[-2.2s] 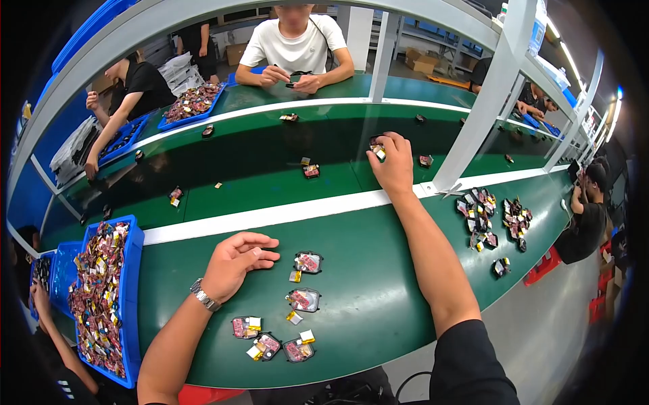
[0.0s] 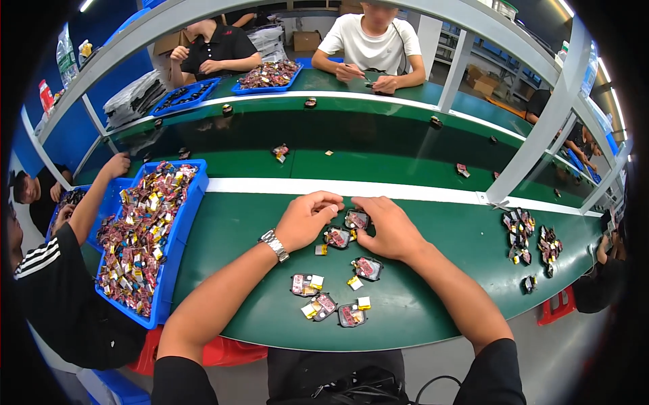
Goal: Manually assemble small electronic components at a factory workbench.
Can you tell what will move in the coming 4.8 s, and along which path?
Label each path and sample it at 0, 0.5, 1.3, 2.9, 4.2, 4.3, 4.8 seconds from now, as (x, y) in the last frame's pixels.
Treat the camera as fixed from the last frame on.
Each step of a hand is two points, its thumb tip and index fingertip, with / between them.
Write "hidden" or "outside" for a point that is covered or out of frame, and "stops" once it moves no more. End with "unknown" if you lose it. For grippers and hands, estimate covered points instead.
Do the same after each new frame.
black casing with red circuit board and battery: (356, 220) (343, 212) (347, 206) (357, 205) (358, 200) (359, 203) (352, 207)
right hand: (362, 229)/(356, 200) (353, 225)/(346, 205) (349, 225)/(346, 219) (345, 223)/(340, 212) (342, 223)/(338, 211) (347, 215)/(346, 206) (348, 218)/(346, 209)

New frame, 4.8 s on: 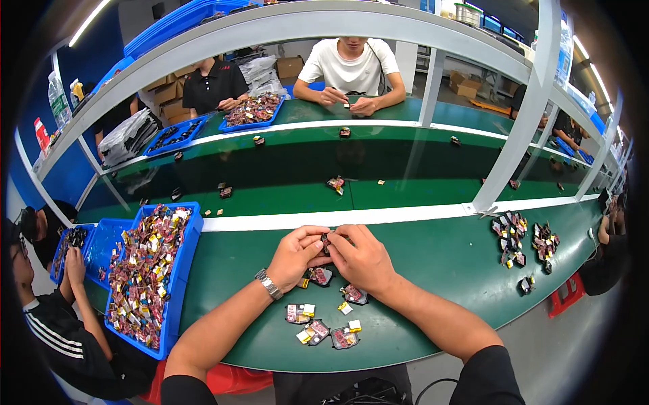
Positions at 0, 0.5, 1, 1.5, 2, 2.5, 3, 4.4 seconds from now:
black casing with red circuit board and battery: (326, 244) (326, 243) (332, 245) (377, 195) (399, 188) stops
black casing with red circuit board and battery: (336, 184) (336, 184) (336, 184) (336, 184) (350, 185) (274, 274) (310, 247) (322, 245)
left hand: (321, 242)/(327, 232) (324, 242)/(328, 232) (322, 244)/(327, 237) (308, 229)/(309, 213) (311, 228)/(314, 222) (318, 232)/(331, 233) (319, 236)/(328, 227) (320, 250)/(325, 237)
right hand: (335, 247)/(332, 239) (334, 246)/(332, 240) (331, 246)/(333, 237) (381, 188)/(384, 183) (363, 188)/(375, 173) (339, 259)/(329, 229) (340, 249)/(335, 233) (333, 257)/(334, 253)

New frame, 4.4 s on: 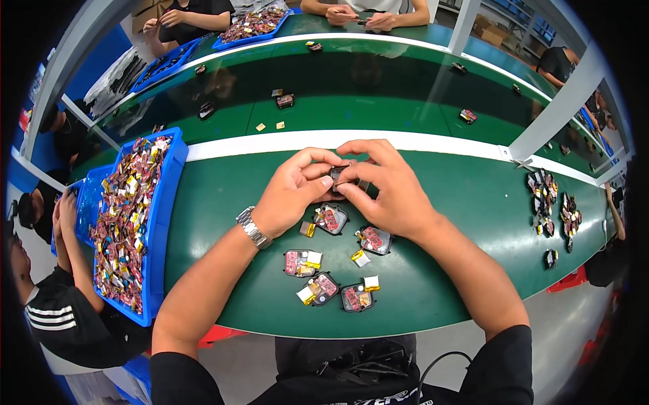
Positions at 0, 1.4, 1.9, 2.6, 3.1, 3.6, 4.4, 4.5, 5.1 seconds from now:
black casing with red circuit board and battery: (340, 177) (360, 170) (374, 166) (352, 159) (332, 167) (342, 172) (350, 170) (353, 169) (372, 174)
right hand: (348, 190)/(349, 185) (339, 189)/(332, 180) (339, 188)/(335, 177) (342, 187)/(335, 175) (348, 174)/(345, 165) (347, 177)/(348, 166) (347, 177)/(352, 164) (346, 177)/(351, 163) (351, 173)/(354, 161)

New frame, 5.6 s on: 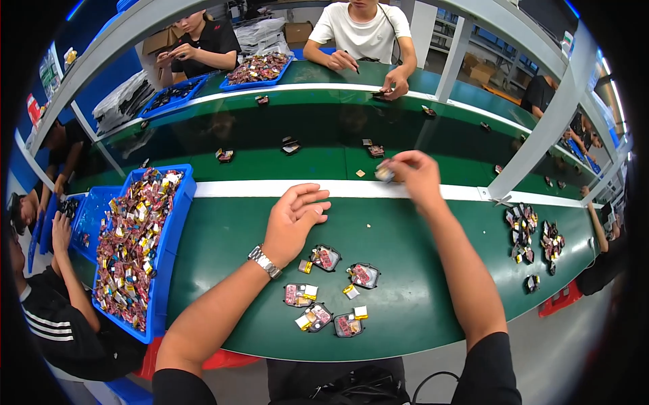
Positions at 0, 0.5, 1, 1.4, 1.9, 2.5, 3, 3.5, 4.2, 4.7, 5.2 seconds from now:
black casing with red circuit board and battery: (385, 172) (441, 161) stops
black casing with red circuit board and battery: (375, 150) (377, 151) (324, 233) (350, 239) (342, 227) (345, 231) (346, 226) (349, 224) (342, 221) (367, 220) (358, 220)
left hand: (318, 208)/(317, 188) (322, 215)/(328, 203) (309, 197)/(327, 202) (324, 216)/(336, 204) (326, 223)/(336, 206) (329, 233)/(338, 215) (328, 226)/(335, 208) (327, 224)/(335, 210) (325, 218)/(328, 208) (317, 220)/(324, 210) (318, 220)/(323, 210)
right hand: (390, 163)/(392, 160) (377, 151)/(398, 142) (345, 228)/(345, 189) (349, 236)/(341, 221) (344, 237)/(342, 232) (344, 241)/(341, 236) (343, 232)/(339, 224) (341, 233)/(337, 223) (337, 234)/(331, 222) (334, 234)/(331, 225) (336, 239)/(330, 225)

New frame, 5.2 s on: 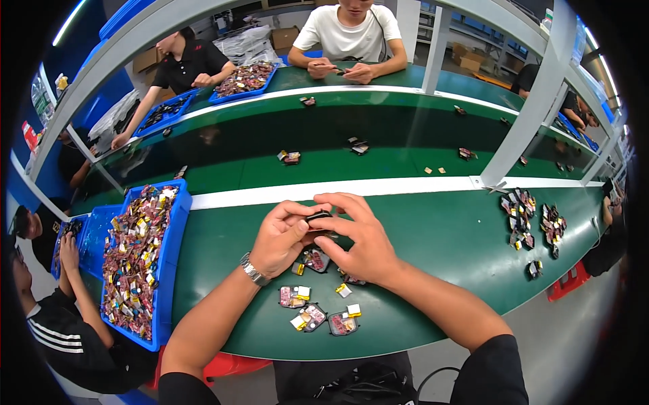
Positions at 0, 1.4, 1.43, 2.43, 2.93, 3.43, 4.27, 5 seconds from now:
black casing with red circuit board and battery: (318, 220) (315, 226) (316, 226) (440, 158) stops
black casing with red circuit board and battery: (358, 147) (358, 147) (358, 147) (392, 145) (349, 194) (314, 227) (319, 237) (321, 230)
left hand: (303, 222)/(308, 213) (315, 218)/(317, 209) (315, 219)/(318, 211) (309, 219)/(313, 208) (300, 207)/(312, 206) (311, 219)/(323, 209) (320, 231)/(336, 220) (319, 233)/(325, 213)
right hand: (322, 240)/(315, 226) (325, 226)/(326, 218) (325, 225)/(326, 217) (385, 151)/(405, 142) (356, 207)/(356, 168) (340, 241)/(326, 210) (333, 250)/(327, 243) (334, 235)/(330, 230)

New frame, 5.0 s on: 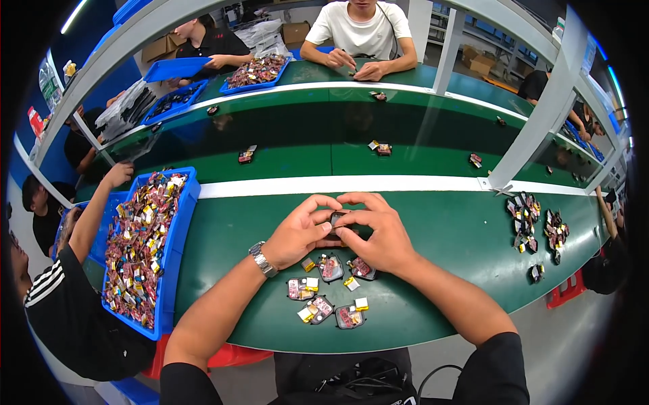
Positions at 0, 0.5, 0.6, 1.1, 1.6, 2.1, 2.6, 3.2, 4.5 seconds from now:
black casing with red circuit board and battery: (338, 222) (339, 223) (339, 223) (342, 221) (342, 219) (339, 215) (335, 213) (333, 217) (406, 151)
left hand: (332, 226)/(337, 206) (327, 220)/(335, 208) (326, 219)/(334, 208) (332, 222)/(334, 209) (324, 221)/(327, 211) (327, 217)/(329, 208) (325, 212)/(328, 201) (327, 213)/(329, 203) (321, 209)/(328, 189)
right hand: (346, 228)/(342, 223) (341, 231)/(339, 225) (341, 232)/(339, 223) (346, 231)/(339, 219) (346, 232)/(340, 222) (343, 231)/(334, 219) (345, 222)/(341, 211) (342, 224)/(339, 213) (398, 155)/(403, 148)

